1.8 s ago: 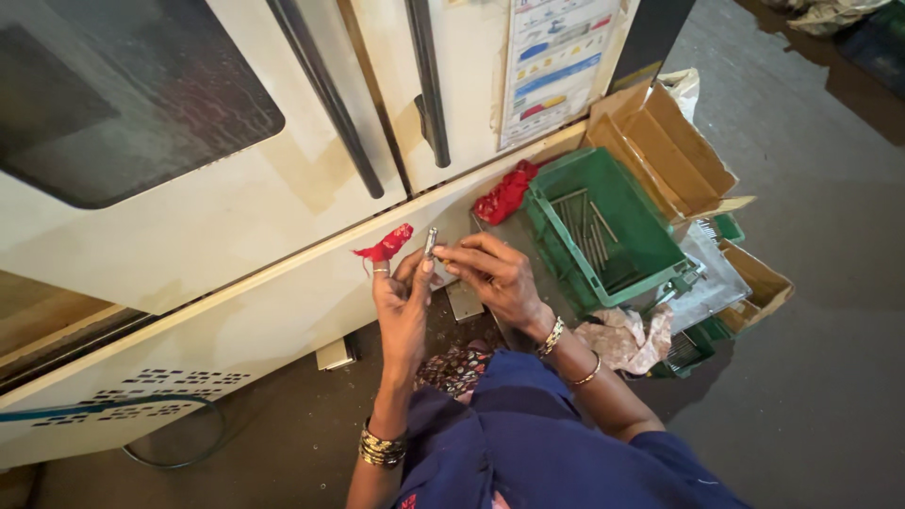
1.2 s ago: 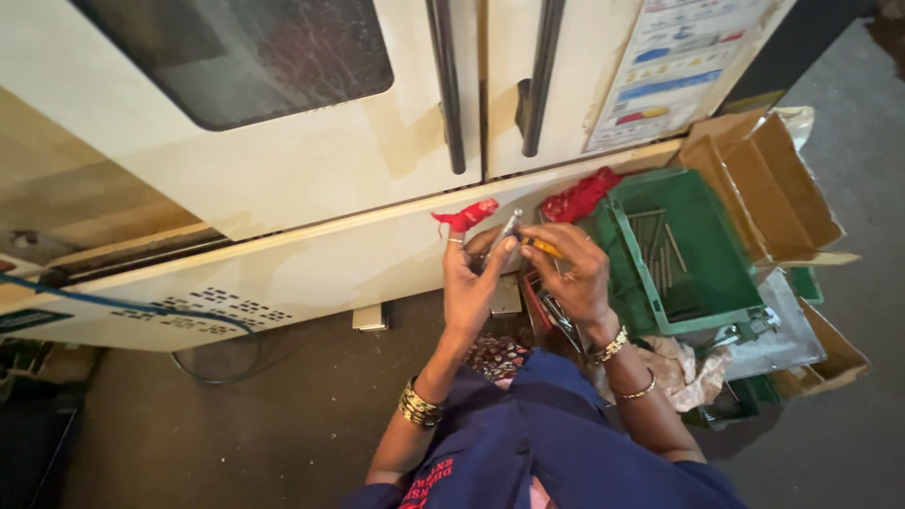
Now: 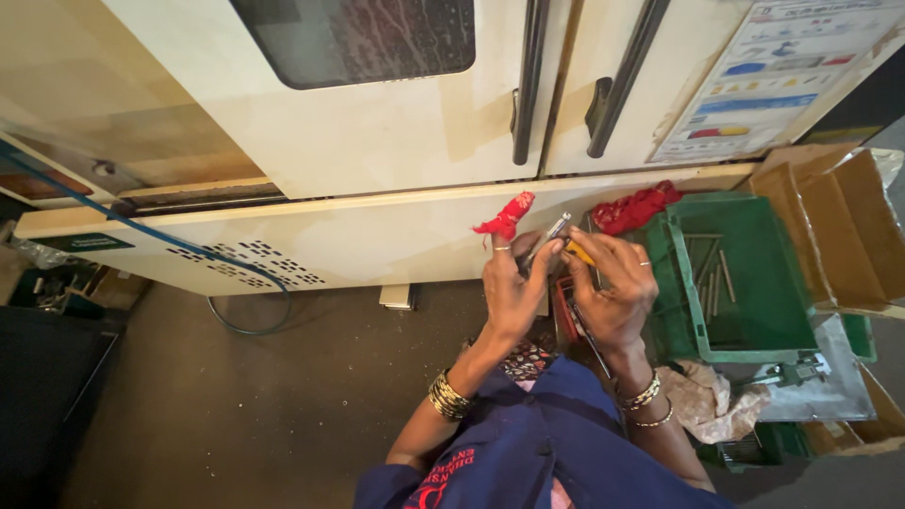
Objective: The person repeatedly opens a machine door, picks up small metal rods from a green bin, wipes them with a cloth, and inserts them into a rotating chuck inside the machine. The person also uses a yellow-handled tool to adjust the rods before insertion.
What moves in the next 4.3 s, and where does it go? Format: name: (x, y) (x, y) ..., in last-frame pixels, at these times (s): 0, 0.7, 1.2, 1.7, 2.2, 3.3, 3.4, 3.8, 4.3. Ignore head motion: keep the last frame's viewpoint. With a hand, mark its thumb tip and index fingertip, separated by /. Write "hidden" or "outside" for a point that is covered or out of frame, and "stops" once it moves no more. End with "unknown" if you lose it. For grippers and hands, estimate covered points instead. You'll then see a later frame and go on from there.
machined steel rod: (549, 238) (542, 256) (551, 249) (529, 246) (470, 244) (477, 230) (479, 231) (481, 228) (483, 223)
yellow-handled deburring tool: (580, 252) (590, 258) (597, 241) (587, 233) (583, 224) (525, 292) (521, 286) (523, 280) (521, 260)
left hand: (551, 244)/(525, 224) (553, 265)/(537, 244) (539, 267)/(524, 232) (533, 262)/(502, 211) (455, 235)/(459, 204) (468, 232)/(469, 201) (470, 232)/(472, 202) stops
right hand: (572, 255)/(578, 228) (558, 264)/(558, 232) (564, 242)/(555, 238) (550, 229)/(549, 233) (546, 211)/(546, 216) (482, 277)/(490, 256) (481, 278)/(493, 254) (481, 275)/(493, 250) (485, 258)/(494, 247)

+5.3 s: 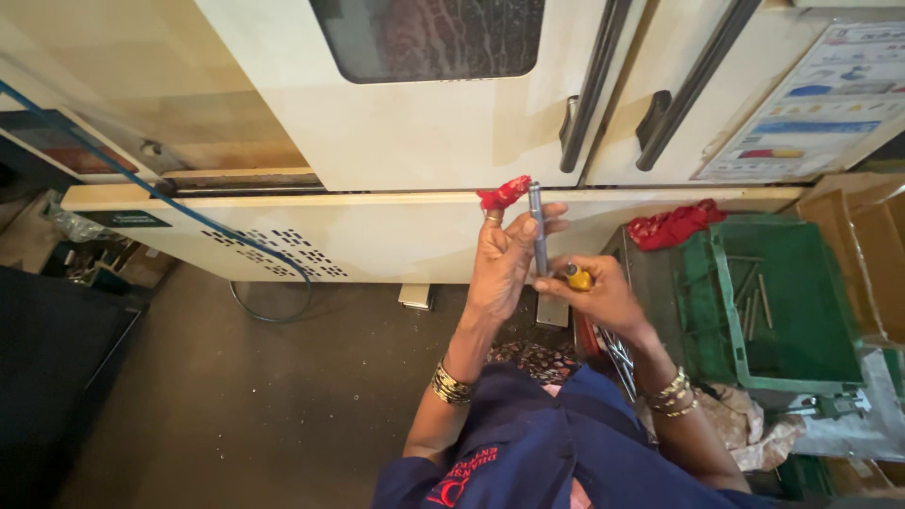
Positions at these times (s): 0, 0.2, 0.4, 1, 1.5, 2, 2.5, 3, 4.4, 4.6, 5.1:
machined steel rod: (539, 230) (531, 236) (535, 244) (544, 226) (529, 220) (527, 225) (522, 228) (541, 243) (535, 277) (520, 276) (495, 261)
yellow-handled deburring tool: (577, 277) (602, 238) (578, 241) hidden hidden (627, 285) (553, 250) (593, 268) (582, 276) (553, 283) (584, 336)
left hand: (529, 226)/(523, 188) (526, 221)/(519, 186) (528, 228)/(524, 186) (533, 236)/(534, 191) (538, 229)/(532, 220) (538, 229)/(528, 225) (523, 237)/(505, 208) (525, 227)/(539, 221) (514, 310)/(504, 255) (514, 305)/(508, 256) (487, 280)/(486, 253)
right hand: (544, 278)/(544, 267) (605, 240)/(598, 212) (581, 252)/(577, 229) (566, 248)/(564, 228) (550, 240)/(552, 223) (550, 246)/(550, 222) (547, 250)/(546, 229) (583, 244)/(573, 223) (553, 260)/(553, 265) (526, 271)/(528, 275) (576, 337)/(587, 316)

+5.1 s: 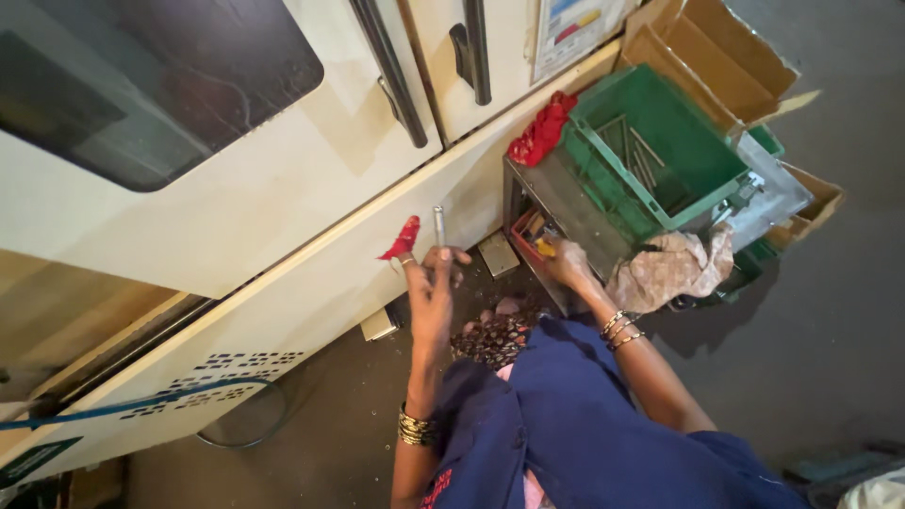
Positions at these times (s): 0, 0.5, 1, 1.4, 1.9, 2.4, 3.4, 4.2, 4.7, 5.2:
machined steel rod: (440, 232) (523, 188) (556, 139) (533, 148) (602, 60) (609, 51) (358, 212) (228, 469) (215, 448) outside
yellow-handled deburring tool: (544, 246) (564, 228) (590, 204) (617, 178) (617, 178) (617, 178) hidden hidden hidden hidden
left hand: (444, 251)/(428, 230) (517, 191)/(497, 151) (544, 140)/(509, 95) (417, 48)/(346, 54) (383, 5)/(319, 1) (387, 11)/(326, 7) (359, 203)/(353, 182) (204, 479)/(194, 466) (195, 456)/(198, 449) outside
right hand: (539, 250)/(537, 229) (567, 197)/(568, 174) (549, 141)/(543, 113) (533, 142)/(526, 131) (595, 60)/(590, 39) (610, 53)/(603, 25) (384, 214)/(367, 204) unknown

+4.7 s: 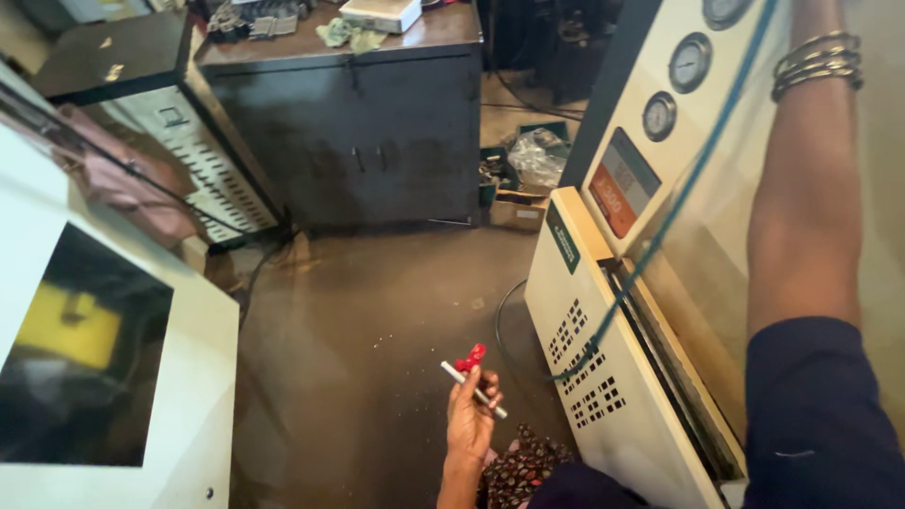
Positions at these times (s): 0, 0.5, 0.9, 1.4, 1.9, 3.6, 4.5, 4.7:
machined steel rod: (474, 389) (427, 318) (404, 286) (398, 292) (411, 289) (322, 363) outside outside
blue air blow gun with hose: hidden (694, 105) (509, 342) (504, 349) (497, 335) hidden hidden hidden
left hand: (474, 370)/(479, 372) (416, 298)/(425, 287) (388, 267)/(401, 256) (383, 269)/(392, 259) (403, 269)/(406, 273) (309, 345)/(322, 335) outside outside

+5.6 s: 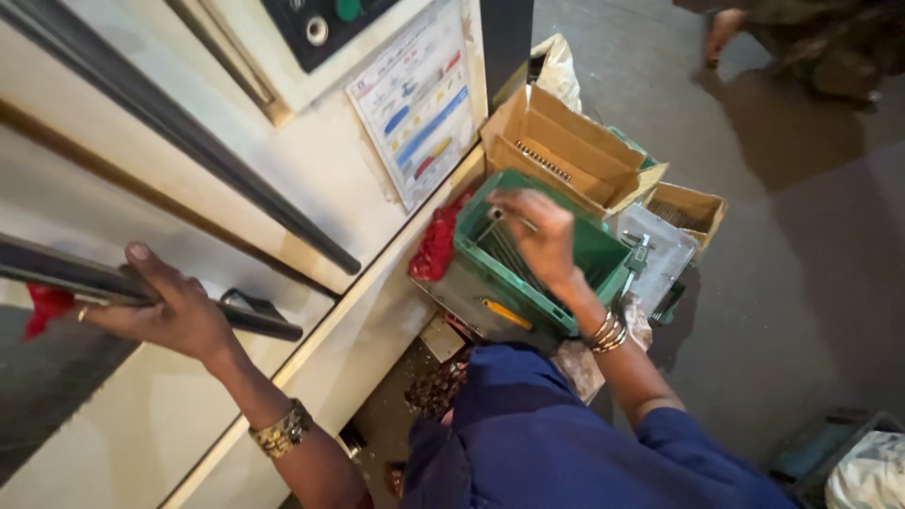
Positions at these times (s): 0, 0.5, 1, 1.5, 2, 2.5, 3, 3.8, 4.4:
machined steel rod: (493, 218) (551, 170) (557, 163) (609, 145) hidden hidden hidden hidden hidden
sliding machine door with window: (92, 361) (92, 361) (92, 361) (92, 361) (92, 361) (92, 361) (92, 361) (59, 360) (70, 417)
left hand: (139, 254)/(88, 274) (151, 241)/(78, 271) (150, 246)/(87, 269) (140, 261)/(68, 292) (144, 256)/(111, 280) (155, 254)/(97, 283) (177, 240)/(96, 271) (189, 246)/(143, 271) (57, 356)/(16, 371)
right hand: (498, 211)/(495, 196) (557, 177)/(548, 158) (560, 171)/(557, 154) (605, 131)/(611, 99) (577, 182)/(578, 176) (568, 167)/(576, 158) (519, 257)/(524, 252) (527, 247)/(530, 252) (531, 234)/(532, 217)

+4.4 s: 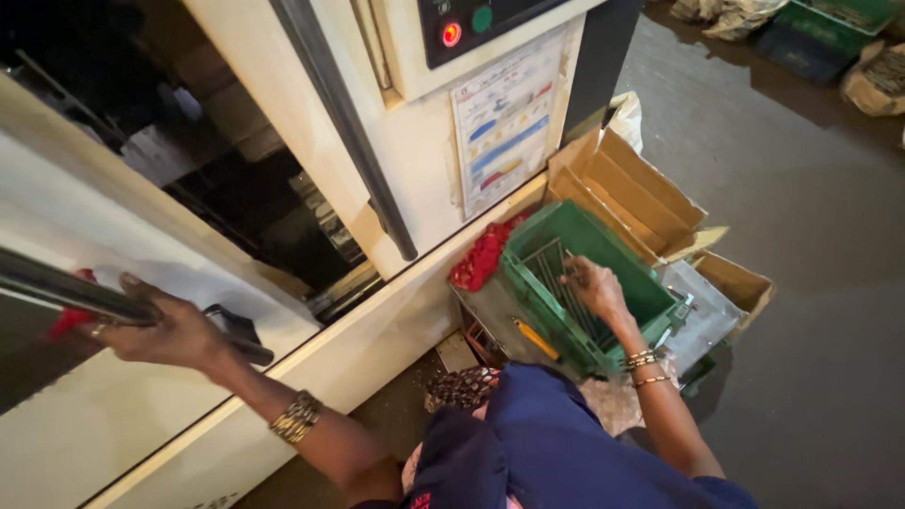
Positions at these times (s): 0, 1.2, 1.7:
sliding machine door with window: (106, 346) outside outside
unmachined steel rod: (571, 269) (212, 306) hidden
left hand: (130, 281)/(94, 286) outside outside
right hand: (559, 274)/(564, 258) (194, 301)/(193, 292) (63, 145)/(73, 152)

